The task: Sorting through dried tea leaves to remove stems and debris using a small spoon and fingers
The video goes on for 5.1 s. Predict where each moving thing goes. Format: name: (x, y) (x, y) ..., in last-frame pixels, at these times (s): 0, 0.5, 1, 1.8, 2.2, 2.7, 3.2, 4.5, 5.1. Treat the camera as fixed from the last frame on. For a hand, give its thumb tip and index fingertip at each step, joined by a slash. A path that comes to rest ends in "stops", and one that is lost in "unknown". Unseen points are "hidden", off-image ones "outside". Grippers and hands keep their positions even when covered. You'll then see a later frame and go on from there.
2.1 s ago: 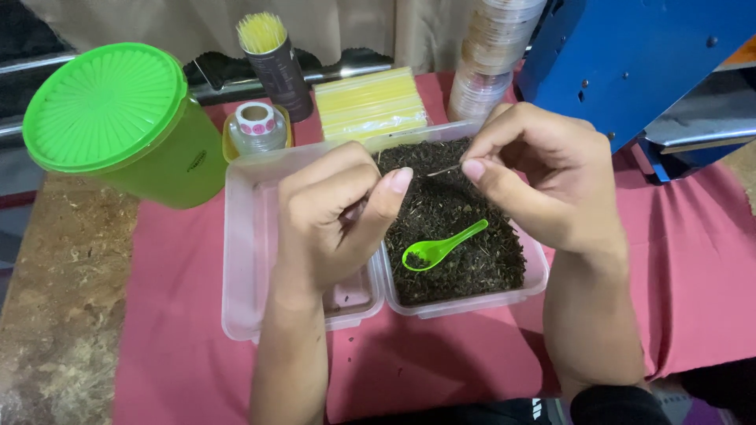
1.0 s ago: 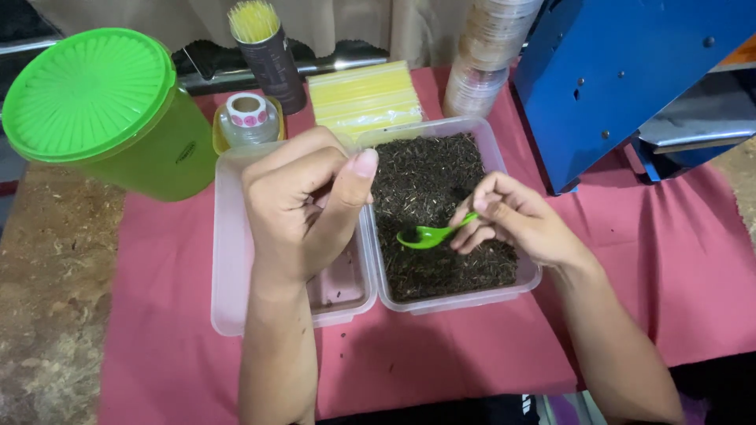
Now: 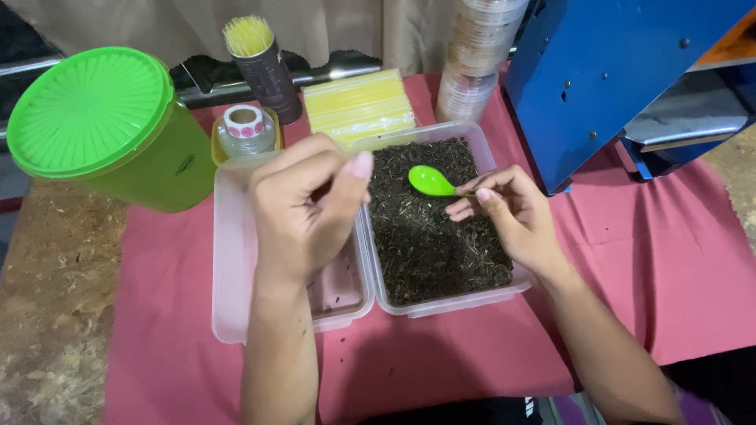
small green plastic spoon: (449, 189) (444, 214) (433, 184) (435, 176) (440, 161) (470, 227) (468, 224) (407, 210) (345, 226)
short dark tea stem: hidden hidden hidden (412, 189) (418, 181) (441, 252) (434, 248) (377, 217) (338, 228)
left hand: (364, 155)/(365, 207) (417, 239)/(419, 181) (409, 212)/(402, 162) (407, 207)/(396, 158) (398, 211)/(376, 129) (216, 125)/(254, 116) (185, 118)/(235, 121) (176, 124)/(226, 128) (166, 126)/(220, 130)
right hand: (482, 193)/(479, 192) (515, 209)/(511, 205) (470, 176)/(471, 177) (470, 170)/(465, 155) (480, 151)/(473, 142) (512, 214)/(502, 204) (509, 213)/(504, 203) (431, 213)/(426, 199) (354, 249)/(352, 244)

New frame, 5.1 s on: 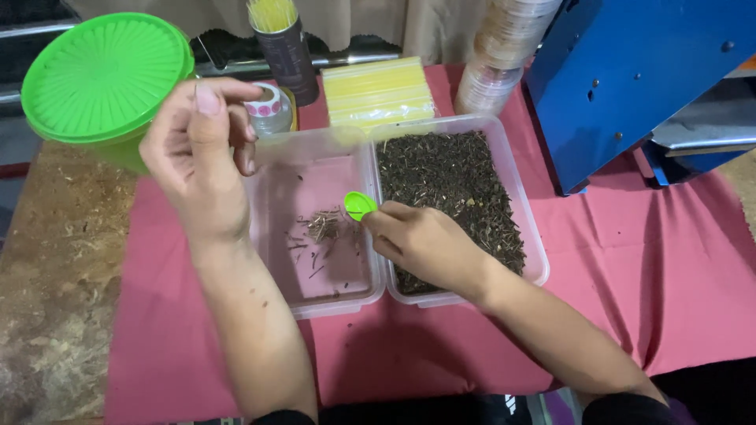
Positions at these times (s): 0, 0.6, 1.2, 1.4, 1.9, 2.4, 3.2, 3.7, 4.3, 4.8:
small green plastic spoon: (367, 210) (358, 214) (453, 160) (494, 147) (497, 138) (491, 136) (459, 168) (462, 170) (459, 176) (457, 190)
left hand: (210, 90)/(257, 100) (218, 90)/(265, 99) (247, 97)/(288, 103) (264, 97)/(297, 104) (305, 94)/(330, 106) (375, 114)/(380, 121) (400, 136)/(399, 138) (402, 193)/(401, 191) (393, 196)/(391, 193) (390, 193)/(385, 193)
right hand: (373, 235)/(371, 229) (362, 245)/(369, 241) (487, 162)/(476, 158) (536, 142)/(521, 138) (529, 128)/(509, 128) (500, 127)/(491, 126) (464, 155)/(458, 169) (476, 165)/(464, 169) (470, 177)/(464, 177) (471, 183)/(464, 195)

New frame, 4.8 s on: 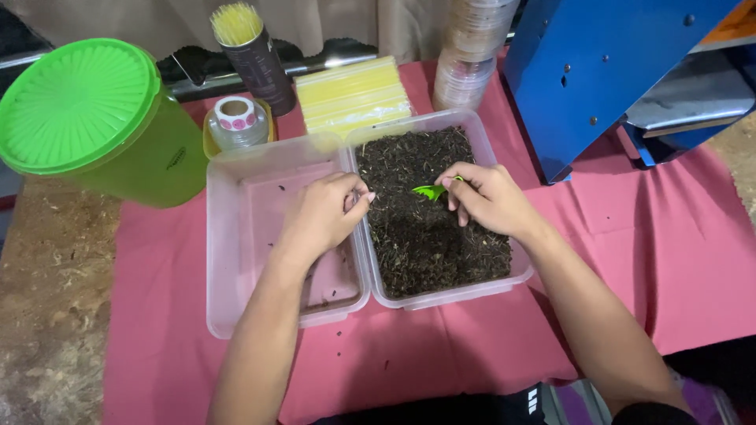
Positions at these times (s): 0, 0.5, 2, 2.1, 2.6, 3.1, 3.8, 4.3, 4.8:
small green plastic spoon: (435, 190) (442, 197) (449, 174) (435, 187) (442, 174) (412, 196) (412, 184) (423, 168) (443, 163)
right hand: (448, 182)/(443, 195) (452, 180)/(441, 194) (463, 169)/(451, 168) (454, 179)/(443, 176) (454, 174)/(444, 168) (435, 210)/(416, 199) (432, 205)/(417, 196) (451, 189)/(433, 182) (470, 175)/(457, 176)

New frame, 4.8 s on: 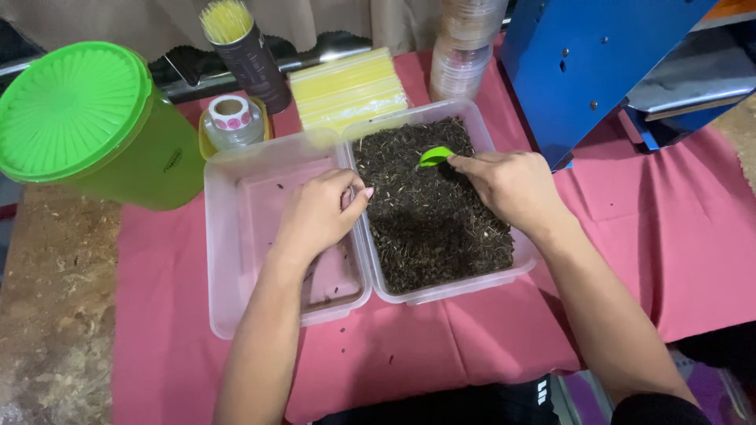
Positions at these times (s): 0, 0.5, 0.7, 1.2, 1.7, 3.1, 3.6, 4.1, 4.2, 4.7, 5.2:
small green plastic spoon: (441, 155) (433, 157) (420, 163) (410, 206) (396, 221) (398, 255) (395, 235) (382, 225) (382, 239) (393, 247) (396, 224)
left hand: (365, 196)/(361, 196) (366, 196)/(361, 195) (369, 198)/(366, 194) (409, 222)/(418, 192) (396, 218)/(395, 205) (418, 228)/(400, 243) (408, 209)/(396, 222) (391, 196)/(376, 217) (397, 203)/(380, 226) (417, 225)/(391, 235) (411, 202)/(393, 218)
right hand: (468, 166)/(454, 168) (457, 172)/(441, 171) (443, 180)/(432, 174) (424, 213)/(419, 207) (451, 186)/(446, 166) (457, 173)/(451, 173) stops

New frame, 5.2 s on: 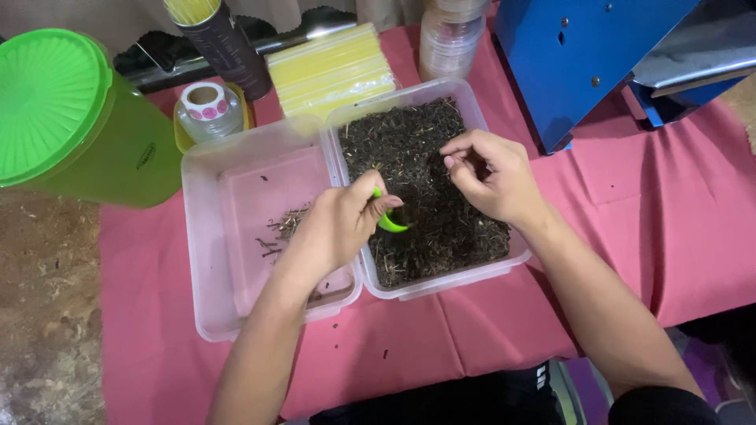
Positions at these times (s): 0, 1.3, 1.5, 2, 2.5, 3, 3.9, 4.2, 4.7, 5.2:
small green plastic spoon: (385, 217) (391, 237) (386, 239) (386, 247) (378, 228) (377, 215) (374, 196) (370, 188) stops
left hand: (400, 194)/(382, 211) (391, 230)/(394, 228) (389, 231)/(392, 230) (387, 233)/(397, 229) (392, 217)/(373, 223) (379, 209)/(373, 214) (352, 179)/(360, 187) (346, 167)/(357, 176) stops
right hand: (449, 157)/(444, 154) (445, 162)/(438, 160) (445, 164)/(439, 162) (446, 163)/(438, 161) (444, 163)/(437, 161) (442, 163)/(435, 161) (457, 159)/(444, 154) (456, 160)/(444, 155) (421, 204)/(424, 186) (422, 199)/(424, 200)

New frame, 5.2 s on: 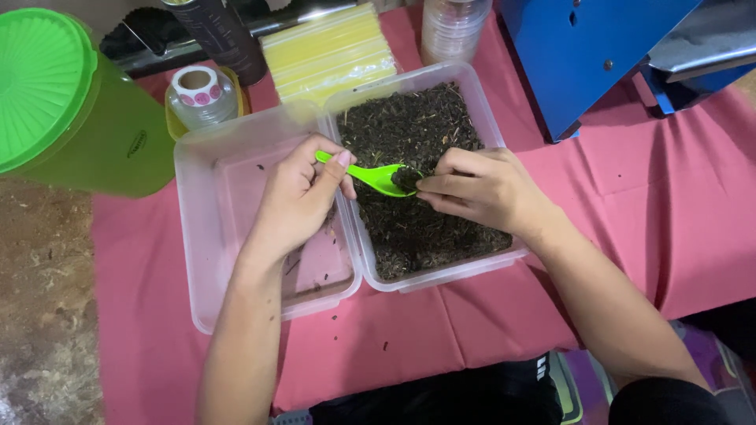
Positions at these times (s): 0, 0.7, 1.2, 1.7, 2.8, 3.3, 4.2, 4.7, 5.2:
small green plastic spoon: (370, 176) (372, 176) (374, 188) (370, 207) (391, 182) (378, 192) (383, 202) (382, 208) (390, 188)
thin pale tea stem: hidden (424, 170) (425, 165) (422, 167) (431, 156) stops
dark clump of tea leaves: (405, 178) (405, 182) (402, 196) (393, 220) hidden (400, 210) (404, 195) (402, 197) (418, 193)
left hand: (343, 155)/(355, 163) (348, 161)/(357, 169) (353, 176)/(364, 175) (347, 190)/(345, 190) (364, 191)/(390, 172) (358, 190)/(364, 192) (357, 197)/(348, 216) (356, 205)/(341, 232) (356, 186)/(351, 211)
right hand: (423, 189)/(425, 190) (434, 169)/(436, 171) (435, 166)/(437, 170) (434, 167)/(437, 171) (442, 156)/(442, 157) stops

